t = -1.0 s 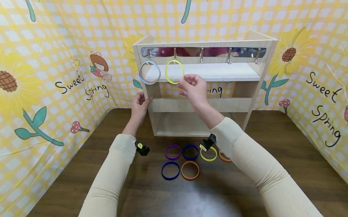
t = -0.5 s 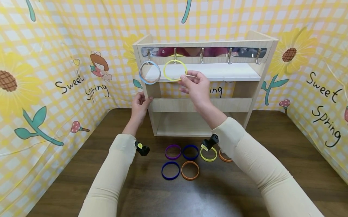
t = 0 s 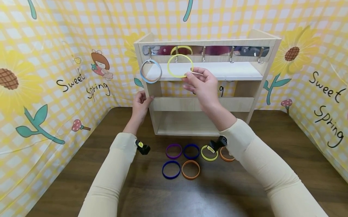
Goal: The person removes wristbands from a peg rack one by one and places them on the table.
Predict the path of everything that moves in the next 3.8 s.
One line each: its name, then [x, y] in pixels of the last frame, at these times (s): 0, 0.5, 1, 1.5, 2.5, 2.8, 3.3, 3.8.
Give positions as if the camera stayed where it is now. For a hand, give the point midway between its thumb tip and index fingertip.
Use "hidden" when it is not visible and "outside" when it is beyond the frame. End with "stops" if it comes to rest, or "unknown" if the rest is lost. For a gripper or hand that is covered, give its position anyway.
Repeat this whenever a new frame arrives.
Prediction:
yellow wristband: [180, 66] [185, 81] [195, 100] [200, 121] [207, 157] [210, 164] [211, 170] [211, 170]
right hand: [183, 73] [189, 84] [198, 99] [202, 118] [208, 151] [211, 157] [212, 164] [211, 164]

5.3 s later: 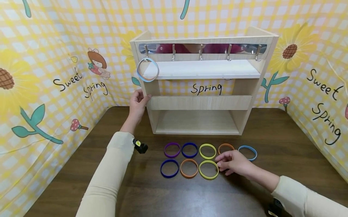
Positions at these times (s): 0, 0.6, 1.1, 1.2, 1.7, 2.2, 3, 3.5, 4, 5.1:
light blue wristband: [148, 71] [148, 71] [148, 71] [148, 71] [148, 71] [148, 71] [148, 71] [148, 70] [146, 69] [160, 81]
right hand: [210, 162] [200, 142] [180, 122] [176, 117] [161, 95] [154, 82] [148, 78] [148, 76] [148, 74] [163, 83]

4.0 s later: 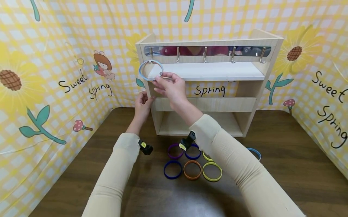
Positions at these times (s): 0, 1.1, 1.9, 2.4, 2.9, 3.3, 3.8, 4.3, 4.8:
light blue wristband: [151, 71] [164, 82] [189, 103] [200, 117] [210, 130] [218, 139] [228, 156] [232, 166] [234, 172]
right hand: [153, 75] [168, 85] [192, 101] [201, 114] [210, 126] [218, 135] [227, 150] [232, 160] [233, 165]

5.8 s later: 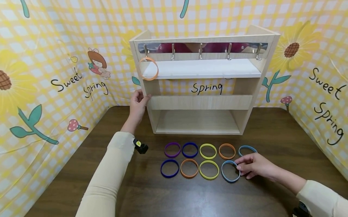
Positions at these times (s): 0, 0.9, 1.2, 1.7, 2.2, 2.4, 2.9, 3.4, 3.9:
right hand: [228, 165] [230, 165] [228, 157] [215, 143] [198, 128] [191, 120] [178, 101] [162, 85] [154, 76]

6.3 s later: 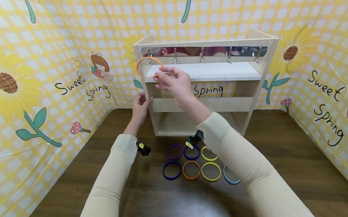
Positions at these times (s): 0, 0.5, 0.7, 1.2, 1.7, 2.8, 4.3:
orange wristband: [150, 68] [169, 76] [179, 85] [201, 106] [220, 124] [248, 153] [258, 172]
right hand: [153, 71] [173, 78] [183, 84] [202, 103] [222, 121] [250, 149] [260, 168]

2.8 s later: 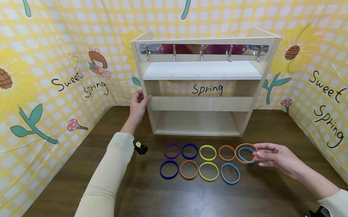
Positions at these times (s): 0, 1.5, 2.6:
orange wristband: [247, 153] [256, 173] [254, 173]
right hand: [248, 150] [258, 169] [255, 168]

